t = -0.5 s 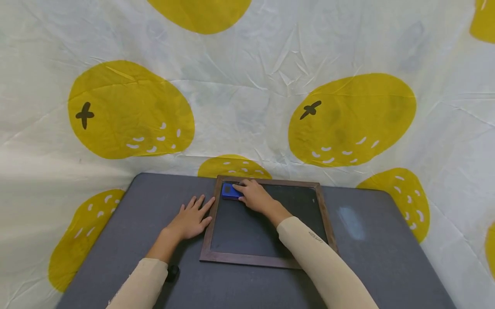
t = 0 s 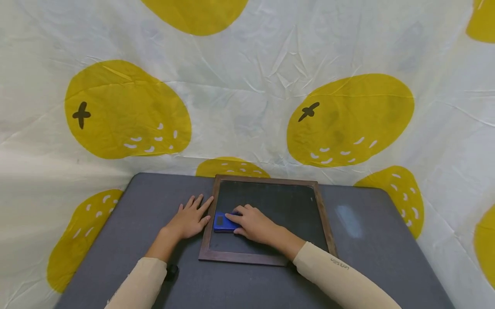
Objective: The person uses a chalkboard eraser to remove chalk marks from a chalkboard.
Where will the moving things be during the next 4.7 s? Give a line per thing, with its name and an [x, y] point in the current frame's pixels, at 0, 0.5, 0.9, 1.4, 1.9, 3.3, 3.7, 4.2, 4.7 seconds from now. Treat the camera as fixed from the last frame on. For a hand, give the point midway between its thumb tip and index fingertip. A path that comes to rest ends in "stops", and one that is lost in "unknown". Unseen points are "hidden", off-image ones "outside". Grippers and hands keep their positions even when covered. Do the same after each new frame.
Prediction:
blue chalkboard eraser: [227, 222] [224, 242] [226, 233] [230, 193] [234, 184] [250, 209] [264, 224] [287, 229] [304, 232]
right hand: [233, 225] [231, 245] [233, 235] [239, 194] [242, 185] [258, 212] [272, 227] [296, 232] [314, 234]

